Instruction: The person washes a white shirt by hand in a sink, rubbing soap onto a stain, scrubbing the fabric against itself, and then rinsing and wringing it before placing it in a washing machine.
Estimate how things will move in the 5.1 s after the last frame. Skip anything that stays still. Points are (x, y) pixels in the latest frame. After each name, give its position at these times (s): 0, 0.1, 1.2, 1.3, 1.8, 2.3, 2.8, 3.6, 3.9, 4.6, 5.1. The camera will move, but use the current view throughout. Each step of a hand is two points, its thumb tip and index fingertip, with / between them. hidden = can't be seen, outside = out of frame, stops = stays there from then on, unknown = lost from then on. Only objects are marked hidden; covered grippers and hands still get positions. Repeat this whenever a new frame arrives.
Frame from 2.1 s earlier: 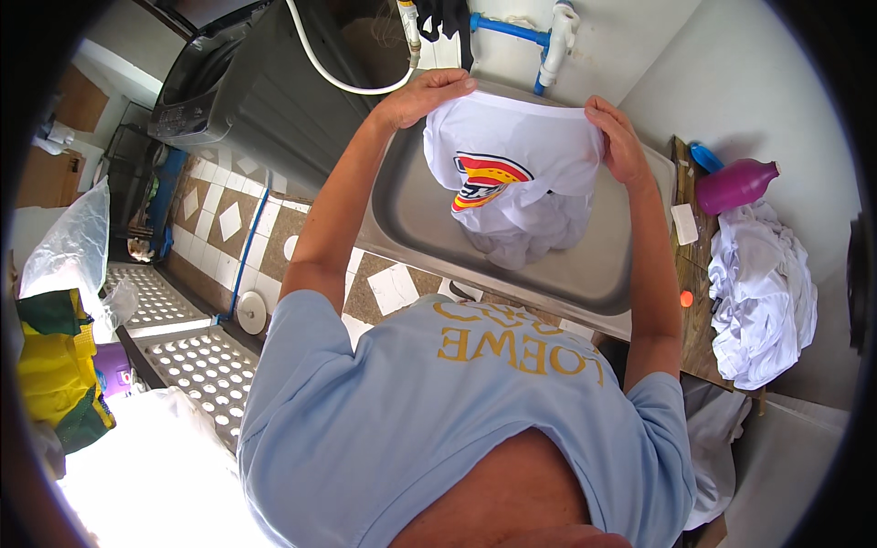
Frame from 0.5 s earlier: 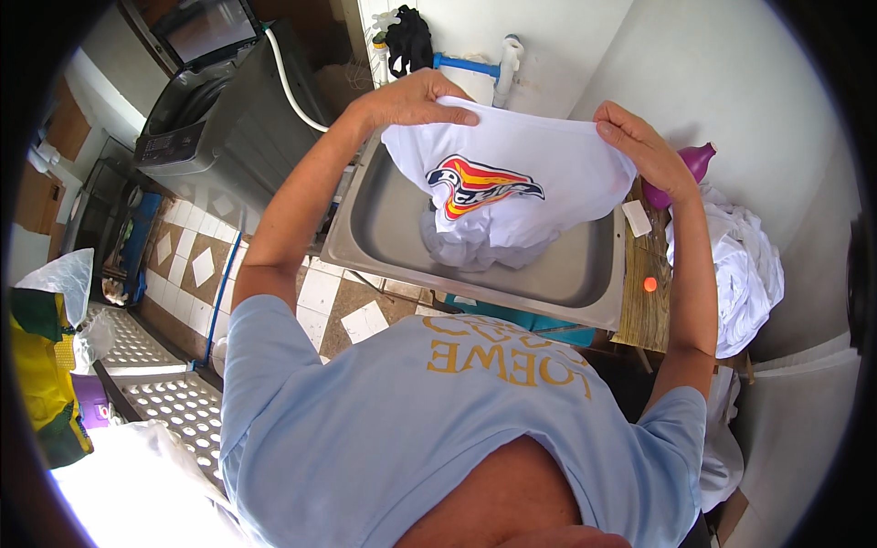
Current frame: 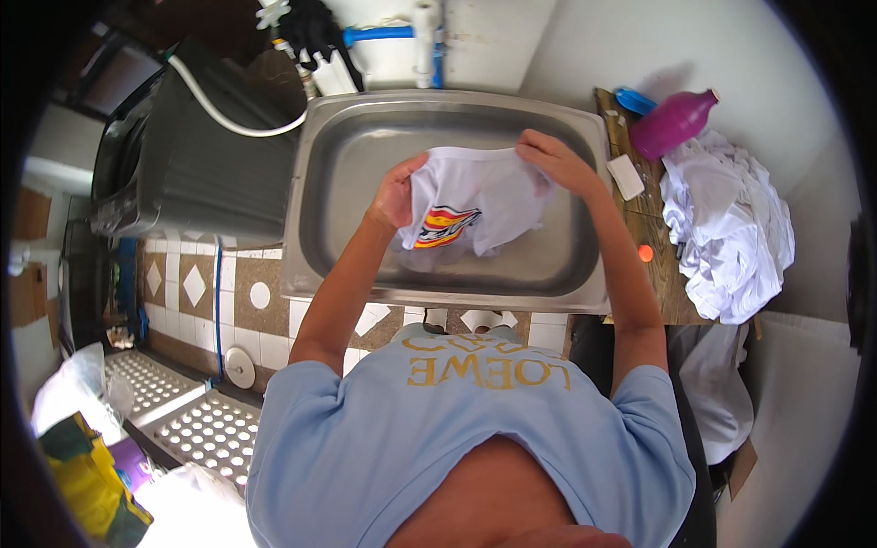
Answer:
white Dickies logo shirt: (470, 201) (470, 205) (466, 206) (462, 206) (458, 222) (463, 214) (468, 208) (478, 209) (468, 192) (454, 203) (453, 213)
white soap bar: (625, 177) (625, 177) (562, 133) (497, 145) (445, 172) (450, 170) (497, 128) (635, 186) stops
left hand: (422, 155)/(457, 156) (431, 158)/(470, 159) (425, 162)/(450, 157) (437, 156)/(457, 155) (456, 159)/(471, 159) (444, 152)/(469, 144) (447, 146)/(478, 147) (466, 140)/(487, 146) (444, 129)/(455, 136) (535, 167)/(524, 175) (513, 142)/(509, 141)
right hand: (519, 151)/(523, 159) (515, 161)/(514, 164) (547, 137)/(552, 119) (488, 145)/(494, 129) (444, 166)/(452, 152) (437, 169)/(446, 152) (475, 139)/(484, 122) (568, 160)/(570, 142) (518, 141)/(507, 149) (534, 153)/(510, 144) (524, 143)/(501, 147)

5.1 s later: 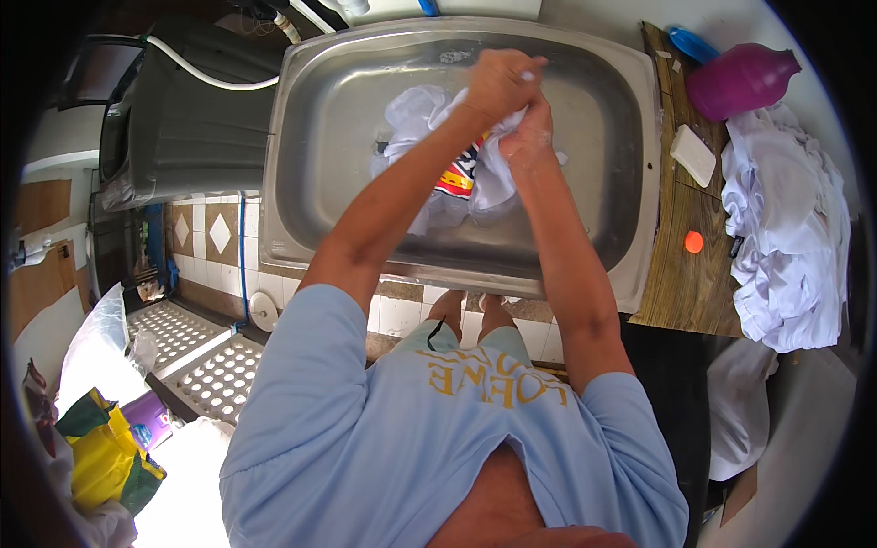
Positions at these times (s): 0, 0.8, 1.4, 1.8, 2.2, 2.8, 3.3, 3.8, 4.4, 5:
white Dickies logo shirt: (459, 162) (468, 141) (470, 151) (459, 148) (457, 144) (459, 159) (477, 143) (476, 151) (445, 151) (481, 150)
left hand: (537, 77)/(532, 76) (467, 34)/(449, 69) (480, 92)/(470, 83) (611, 151)/(587, 145) (565, 80)/(554, 89) (567, 89)/(545, 95) (469, 58)/(450, 76) (506, 80)/(485, 77) (584, 101)/(575, 105) (513, 80)/(497, 83)
right hand: (555, 81)/(524, 83) (575, 65)/(566, 102) (541, 96)/(547, 93) (562, 89)/(538, 84) (579, 94)/(554, 86) (554, 79)/(523, 78) (578, 59)/(575, 82) (542, 108)/(554, 118) (545, 77)/(527, 77) (567, 93)/(571, 103)

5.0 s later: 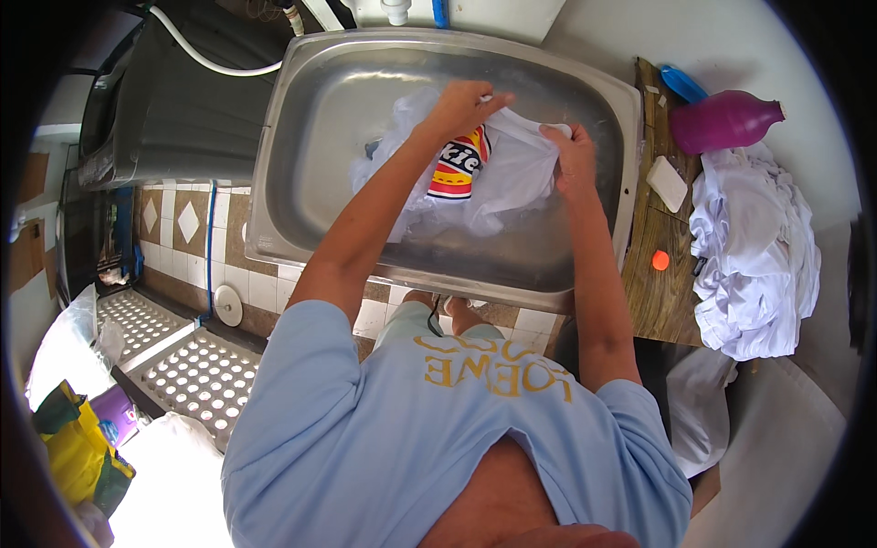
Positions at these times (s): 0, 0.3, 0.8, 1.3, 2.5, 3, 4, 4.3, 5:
white Dickies logo shirt: (466, 164) (465, 168) (443, 166) (466, 167) (453, 168) (458, 173) (429, 170) (437, 176) (455, 153)
left hand: (503, 101)/(487, 102) (507, 107)/(495, 107) (540, 103)/(535, 100) (495, 100)/(478, 93) (496, 67)/(482, 85) (461, 93)/(454, 99) (540, 112)/(518, 120) (531, 100)/(510, 110) (454, 69)/(437, 73)
right hand: (553, 117)/(555, 126) (548, 105)/(542, 106) (543, 88)/(523, 88) (541, 134)/(540, 141) (548, 90)/(539, 118) (568, 100)/(555, 119) (525, 90)/(504, 91) (533, 86)/(513, 103) (543, 101)/(550, 101)

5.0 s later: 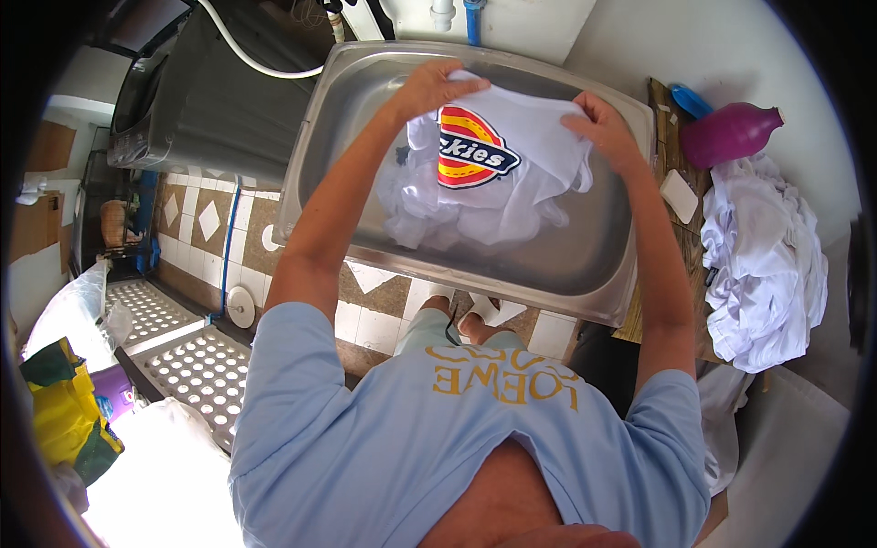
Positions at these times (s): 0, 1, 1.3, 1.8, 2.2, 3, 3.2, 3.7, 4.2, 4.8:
white Dickies logo shirt: (482, 162) (477, 147) (472, 135) (463, 140) (462, 143) (487, 94) (503, 78) (532, 48) (557, 10) (507, 137)
left hand: (486, 83)/(470, 87) (430, 70)/(384, 69) (416, 38)/(365, 35) (389, 52)/(361, 28) (384, 75)/(365, 43) outside unknown
right hand: (564, 117)/(571, 118) (628, 101)/(626, 108) (663, 77)/(648, 63) (613, 129)/(612, 129) (582, 185)/(596, 164) unknown

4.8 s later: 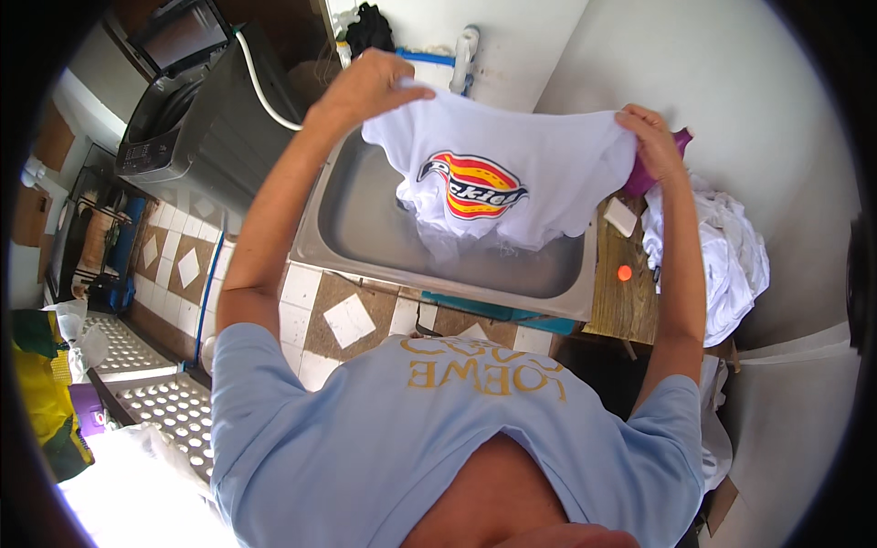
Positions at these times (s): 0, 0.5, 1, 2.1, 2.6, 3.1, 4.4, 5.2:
white Dickies logo shirt: (493, 171) (473, 225) (463, 218) (467, 227) (462, 226) (474, 219) (460, 236) (479, 220)
left hand: (430, 96)/(405, 82) (466, 191)/(465, 169) (521, 172)/(512, 172) (513, 173)/(511, 167) (514, 169)/(509, 172) (476, 174)/(464, 180) (528, 180)/(520, 184) (452, 197)/(433, 186)
right hand: (620, 116)/(618, 124) (488, 182)/(505, 167) (491, 169)/(497, 168) (509, 162)/(500, 160) (504, 173)/(501, 170) (537, 183)/(541, 180) (515, 168)/(505, 171) (591, 150)/(581, 148)

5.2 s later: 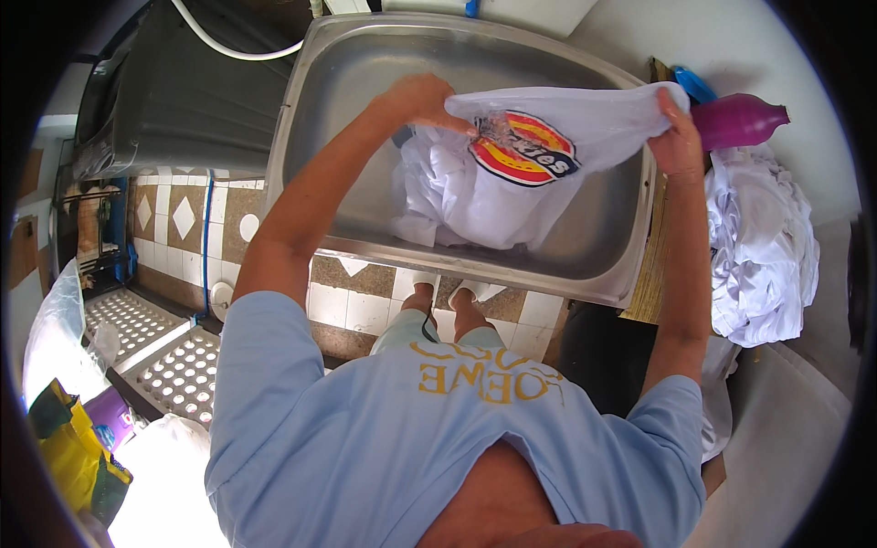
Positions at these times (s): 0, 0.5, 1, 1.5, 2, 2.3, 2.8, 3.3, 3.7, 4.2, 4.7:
white Dickies logo shirt: (504, 162) (521, 153) (512, 156) (534, 135) (524, 145) (527, 137) (536, 139) (518, 149) (500, 155) (512, 149) (499, 158)
left hand: (468, 128)/(443, 110) outside (479, 189)/(462, 117) (585, 155)/(568, 136) (532, 138)/(510, 101) (493, 152)/(482, 112) (499, 125)/(493, 104) (523, 158)/(502, 145) (575, 110)/(551, 102) (462, 62)/(467, 67) (496, 130)/(505, 110)
right hand: (666, 94)/(652, 86) (647, 45)/(646, 29) (528, 222)/(569, 189) (562, 125)/(542, 107) (575, 124)/(548, 102) (541, 119)/(533, 121) (515, 125)/(508, 141) (589, 149)/(602, 161) (585, 126)/(597, 126) (650, 158)/(658, 148) (583, 174)/(578, 149)

